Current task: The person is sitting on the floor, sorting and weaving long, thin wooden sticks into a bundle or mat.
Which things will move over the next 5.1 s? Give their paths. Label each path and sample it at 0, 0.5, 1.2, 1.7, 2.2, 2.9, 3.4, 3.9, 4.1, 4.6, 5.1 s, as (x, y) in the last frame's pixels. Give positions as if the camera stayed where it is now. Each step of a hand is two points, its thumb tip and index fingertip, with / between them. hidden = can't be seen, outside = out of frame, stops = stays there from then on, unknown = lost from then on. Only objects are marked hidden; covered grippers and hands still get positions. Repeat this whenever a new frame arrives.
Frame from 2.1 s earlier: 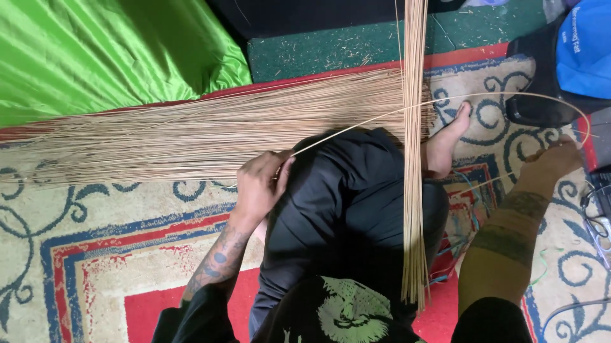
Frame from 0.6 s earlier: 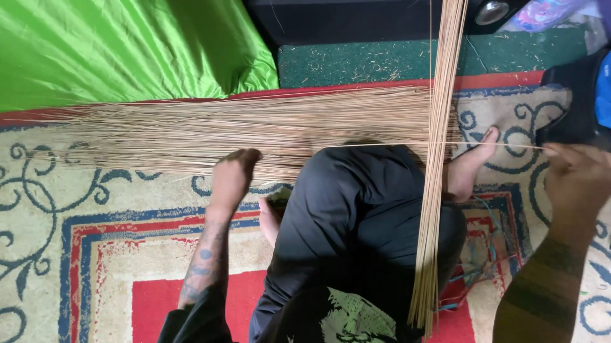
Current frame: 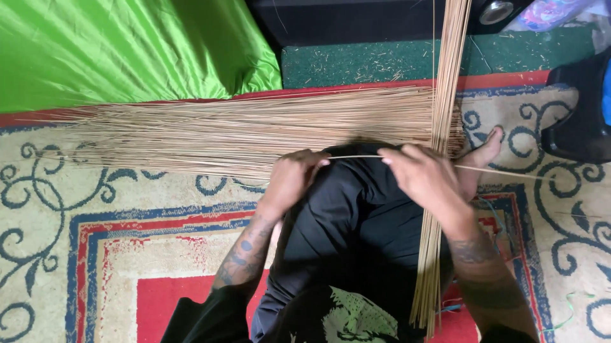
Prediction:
long thin wooden stick: (353, 156) (463, 111) (367, 154) (348, 170) (329, 165) (319, 131) (308, 124) (364, 145) (350, 146) (307, 160) (302, 167)
left hand: (325, 162)/(327, 161) (309, 153)/(309, 143) (340, 135)/(345, 123) (321, 160)/(320, 152) (293, 155)/(296, 146) (340, 137)/(348, 129) (325, 128)/(337, 121) (365, 144)/(377, 141) (350, 148)/(359, 146) (362, 177)/(368, 170) (358, 174)/(364, 165)
right hand: (396, 161)/(386, 152) (493, 178)/(489, 159) (407, 185)/(398, 172) (405, 185)/(397, 171) (446, 187)/(446, 178) (460, 197)/(464, 189) (439, 193)/(442, 187) (482, 213)/(490, 205) (474, 209)/(475, 195) (430, 187)/(430, 180) (436, 189)/(434, 183)

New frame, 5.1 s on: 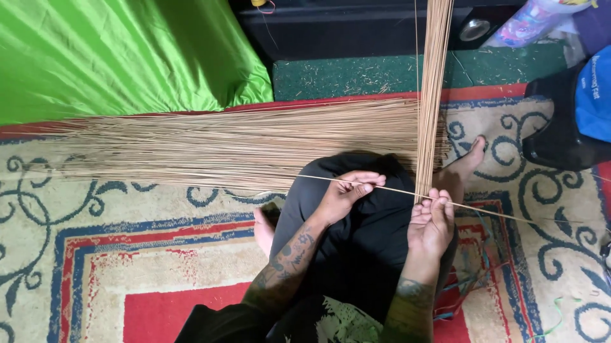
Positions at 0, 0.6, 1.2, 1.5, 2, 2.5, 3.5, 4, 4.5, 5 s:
long thin wooden stick: (315, 177) (334, 169) (523, 131) (493, 144) hidden hidden hidden hidden hidden hidden
narrow bundle of wooden sticks: (426, 152) (426, 152) (426, 152) (426, 152) (434, 180) (437, 179) (427, 175) (423, 175) (424, 170) (423, 170)
left hand: (371, 183)/(377, 175) (414, 194)/(417, 191) (524, 205)/(524, 168) (485, 178)/(496, 155) (454, 191)/(463, 149) (435, 209)/(451, 164) (429, 206)/(442, 178) (415, 202)/(432, 185) (414, 197)/(438, 182) (408, 159)/(436, 152)
right hand: (446, 199)/(443, 193) (461, 210)/(458, 208) (493, 259)/(497, 247) (454, 270)/(458, 252) (436, 264)/(437, 248) (416, 225)/(445, 206) (414, 226)/(435, 210) (408, 198)/(422, 172) (416, 194)/(417, 192) (413, 197)/(415, 199)

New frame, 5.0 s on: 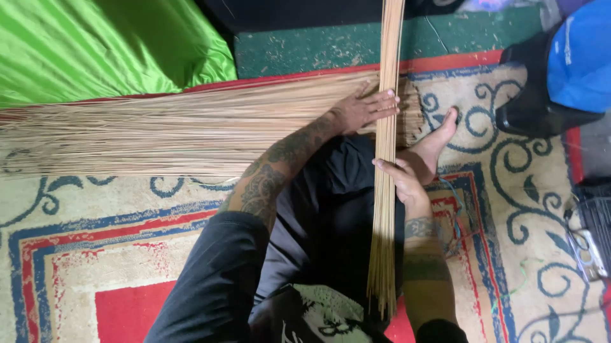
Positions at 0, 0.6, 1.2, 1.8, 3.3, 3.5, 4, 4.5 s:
long thin wooden stick: hidden hidden hidden hidden hidden (197, 126) (239, 163) (284, 163)
left hand: (371, 122)/(397, 111) (380, 128)/(404, 126) (366, 122)/(401, 116) (372, 124)/(402, 113) (275, 103)/(275, 99) (229, 121)/(232, 119) (277, 159)/(288, 151) (250, 170)/(248, 168)
right hand: (376, 161)/(379, 162) (377, 158)/(381, 159) (392, 150)/(382, 150) (429, 133)/(391, 134) (420, 137)/(411, 126) (412, 138)/(402, 128) (360, 164)/(360, 143) (490, 164)/(483, 160)

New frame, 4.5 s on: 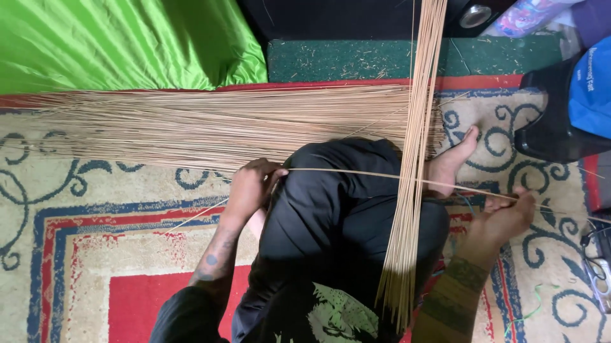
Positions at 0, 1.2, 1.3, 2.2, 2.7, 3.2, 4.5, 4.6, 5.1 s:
long thin wooden stick: (320, 170) (334, 190) (333, 189) (316, 170) (309, 173) (303, 178) (287, 172) (293, 171) (303, 181)
left hand: (288, 173)/(285, 171) (323, 192)/(323, 190) (325, 191)/(324, 187) (299, 165)/(302, 154) (290, 167)/(291, 156) (328, 183)/(332, 174) (315, 176)/(318, 167) (307, 172)/(311, 164) (341, 185)/(346, 174)
right hand: (523, 193)/(517, 188) (370, 189)/(356, 184) (366, 189)/(353, 183) (373, 194)/(364, 184) (391, 194)/(384, 182) (380, 196)/(375, 182) (393, 194)/(393, 178) (401, 195)/(400, 180) (391, 194)/(389, 179)

